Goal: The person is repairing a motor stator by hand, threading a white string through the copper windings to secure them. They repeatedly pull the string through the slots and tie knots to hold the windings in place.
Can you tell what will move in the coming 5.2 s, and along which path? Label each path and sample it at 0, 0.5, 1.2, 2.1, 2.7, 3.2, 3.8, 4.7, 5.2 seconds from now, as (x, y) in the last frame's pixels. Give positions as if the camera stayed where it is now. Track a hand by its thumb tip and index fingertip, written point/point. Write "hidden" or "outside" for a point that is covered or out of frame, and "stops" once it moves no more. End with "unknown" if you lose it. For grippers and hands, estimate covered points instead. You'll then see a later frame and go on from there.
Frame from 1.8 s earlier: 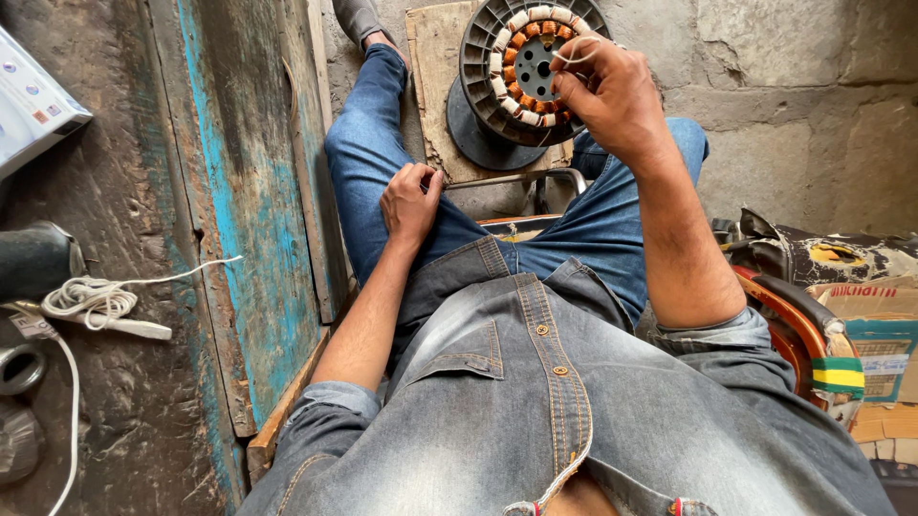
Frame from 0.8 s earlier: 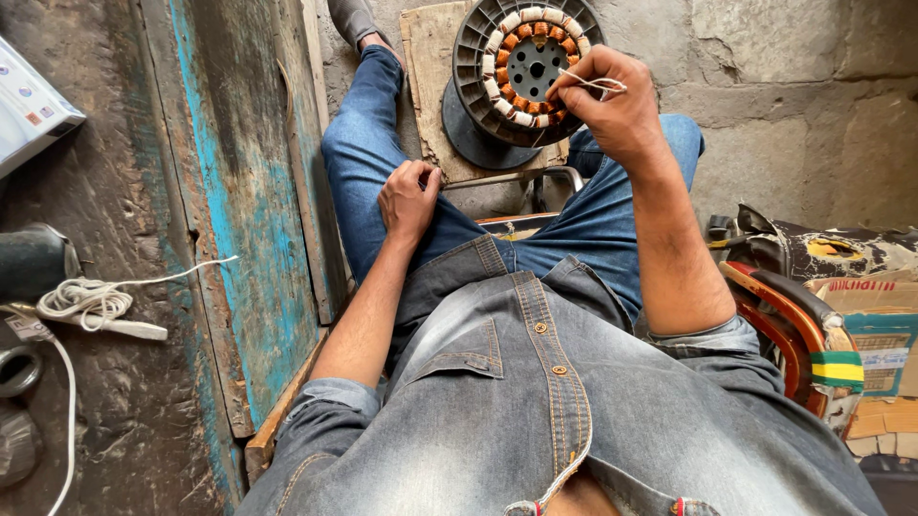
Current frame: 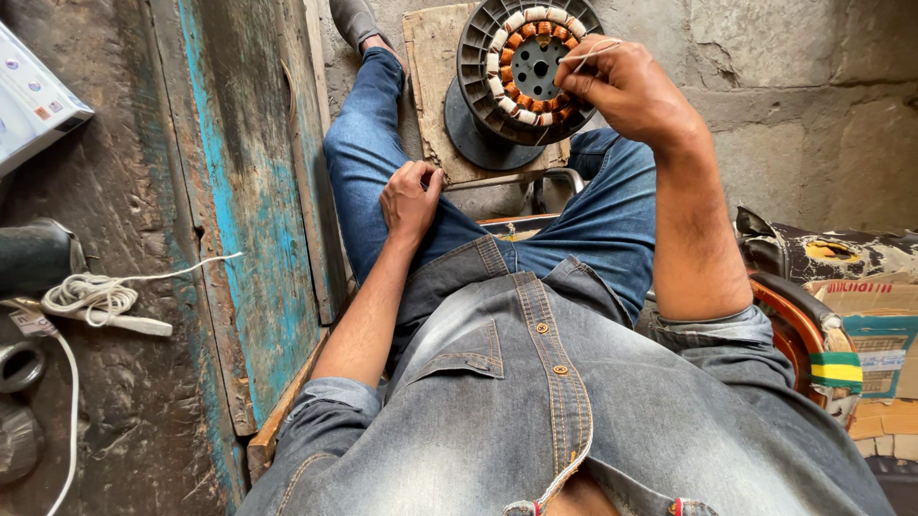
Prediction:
white lacing string: (585, 54) (570, 71) (596, 76) (591, 84) (592, 97) (591, 125) (597, 180) (596, 214) (595, 212)
left hand: (439, 169)/(432, 177) (440, 170)/(432, 175) (437, 168)/(431, 172) (586, 87)/(571, 79) (609, 21)/outside (671, 6)/outside outside (572, 56)/(570, 55) (545, 116)/(564, 95)
right hand: (560, 82)/(559, 81) (554, 102)/(552, 91) (600, 121)/(611, 128) (551, 139)/(555, 137) (552, 143)/(555, 148) (586, 182)/(589, 190) (668, 270)/(664, 281) (673, 351)/(666, 360) (685, 262)/(691, 265)

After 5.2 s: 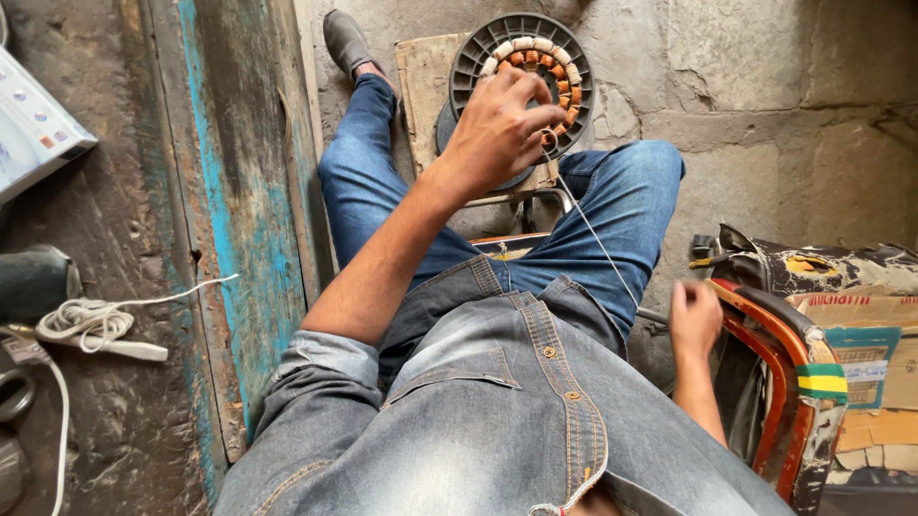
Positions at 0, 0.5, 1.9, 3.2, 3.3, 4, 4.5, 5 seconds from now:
white lacing string: (591, 229) (539, 191) (552, 181) (605, 205) (610, 231) (623, 174) (598, 215) (605, 186)
left hand: (540, 138)/(558, 118) (543, 144)/(555, 125) (537, 148)/(537, 139) (588, 240)/(592, 187) (598, 257)/(612, 210) (616, 254)/(660, 187) (603, 246)/(608, 208) (551, 185)/(550, 185)
right hand: (676, 277)/(682, 279) (535, 228)/(522, 219) (593, 215)/(594, 233) (639, 265)/(618, 248) (623, 277)/(618, 266) (660, 214)/(649, 205) (610, 242)/(609, 225) (703, 198)/(696, 194)

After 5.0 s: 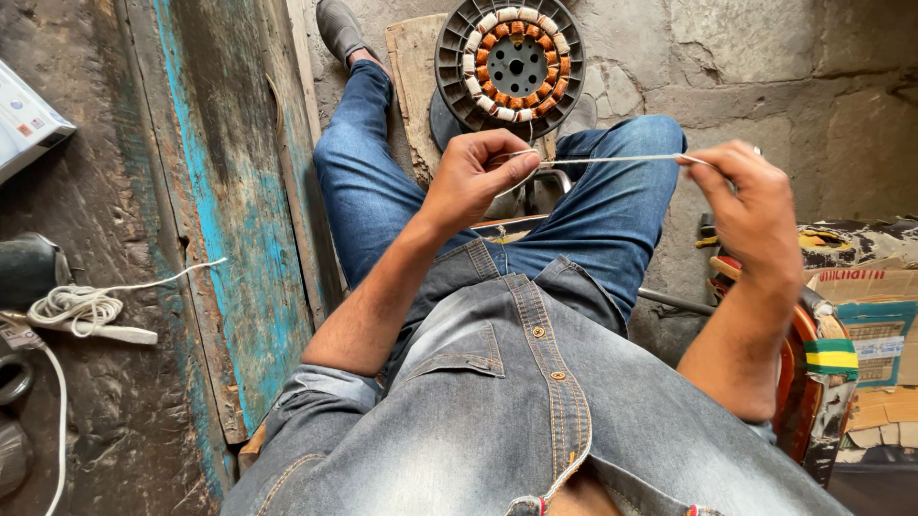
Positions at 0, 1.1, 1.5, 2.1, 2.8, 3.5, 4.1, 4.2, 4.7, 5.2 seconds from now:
white lacing string: (595, 159) (566, 175) (569, 151) (595, 96) (588, 89) (528, 64) (497, 88) (496, 95) (499, 101) (487, 106)
left hand: (537, 159)/(537, 160) (515, 183)/(520, 200) (498, 181)/(492, 168) (420, 169)/(410, 174) stops
right hand: (698, 168)/(691, 164) (536, 168)/(535, 160) (553, 133)/(546, 129) (574, 77)/(570, 73) (568, 71)/(563, 68) (523, 69)/(511, 67) (514, 90)/(513, 87) (511, 92)/(514, 89) (527, 111)/(531, 102) (547, 132)/(549, 99)

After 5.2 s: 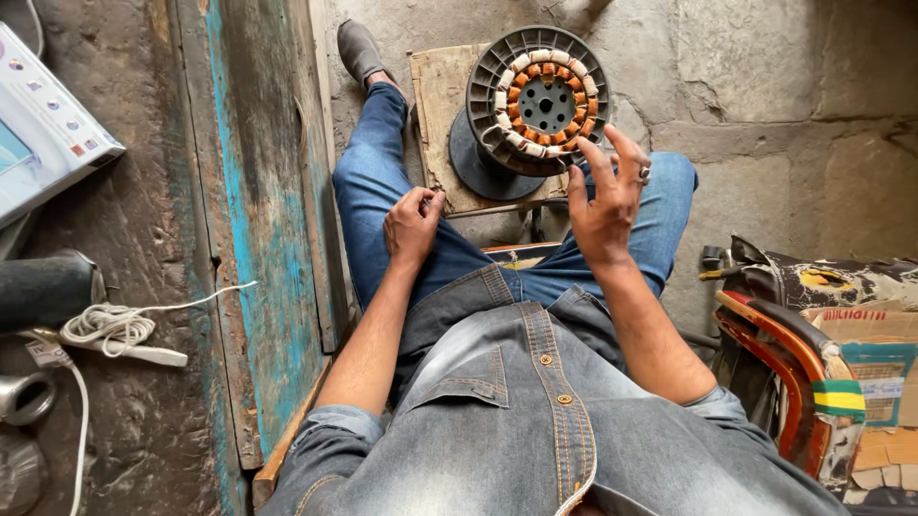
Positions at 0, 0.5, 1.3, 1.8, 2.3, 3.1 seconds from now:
white lacing string: (519, 146) (540, 147) (549, 134) (553, 177) (556, 166) (522, 145)
left hand: (442, 193)/(432, 200) (442, 192)/(432, 200) (443, 194)/(434, 202) (443, 195)/(434, 200) (445, 194)/(436, 201) (501, 150)/(479, 158)
right hand: (576, 173)/(582, 144) (581, 150)/(577, 140) (587, 155)/(589, 145) (582, 171)/(582, 164) (554, 176)/(563, 177) (556, 164)/(556, 167)

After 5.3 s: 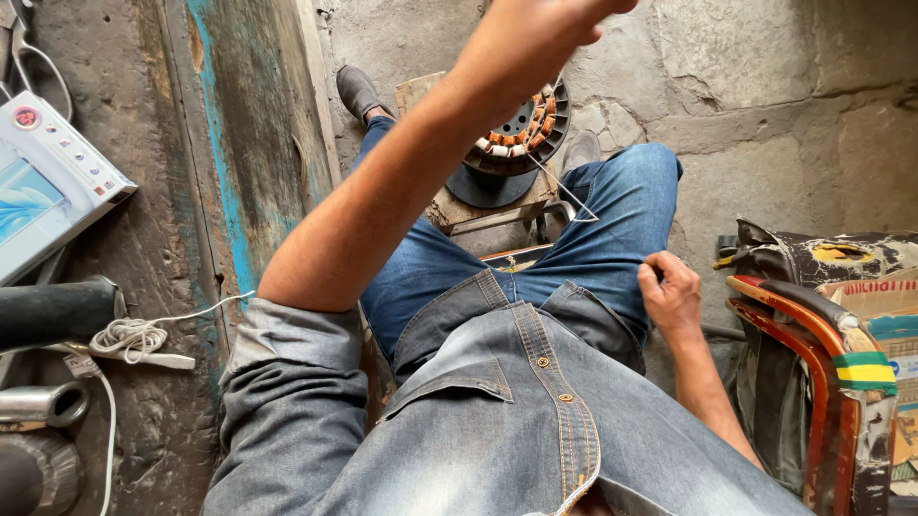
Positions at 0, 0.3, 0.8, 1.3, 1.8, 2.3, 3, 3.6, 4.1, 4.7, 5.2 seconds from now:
white lacing string: (564, 189) (591, 199) (599, 201) (591, 200) (609, 212) (615, 217) (592, 198) (552, 191) (549, 185) (556, 198) (532, 181)
left hand: (636, 10)/(621, 26) (724, 101)/outside (682, 84)/outside (591, 14)/(604, 18) (573, 90)/(575, 95) (539, 89)/(527, 72) (530, 155)/(526, 149) (514, 161)/(532, 143) (517, 161)/(525, 147) (513, 171)/(532, 152) (525, 139)/(518, 135)
right hand: (644, 263)/(648, 266) (672, 262)/(676, 264) (680, 269)/(686, 271) (689, 280)/(694, 281) (729, 310)/(729, 317) (774, 335)/(781, 351) (669, 197)/(670, 195) (556, 206)/(553, 212) (589, 193)/(587, 208) (561, 186)/(560, 202) (549, 175)/(546, 194)

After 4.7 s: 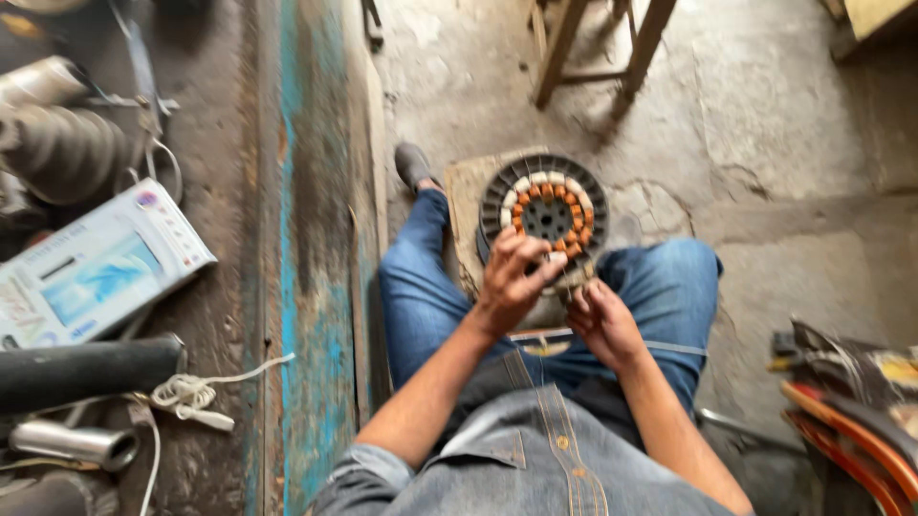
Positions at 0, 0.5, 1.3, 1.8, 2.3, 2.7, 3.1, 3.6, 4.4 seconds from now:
white lacing string: (588, 298) (565, 277) (558, 269) (552, 318) (630, 312) (622, 314) stops
left hand: (545, 271)/(563, 257) (558, 241)/(551, 236) (553, 234)/(544, 230) (546, 253)/(543, 240) (544, 257)/(553, 241) (546, 261)/(548, 251) (551, 264)/(549, 257) (544, 266)/(562, 250) (545, 265)/(550, 250)
right hand: (594, 284)/(593, 300) (584, 269)/(580, 287) (573, 270)/(561, 280) (536, 348)/(523, 340) (583, 286)/(573, 269) (567, 289)/(569, 308) (560, 295)/(560, 297) (565, 292)/(561, 293) (568, 297)/(562, 294)

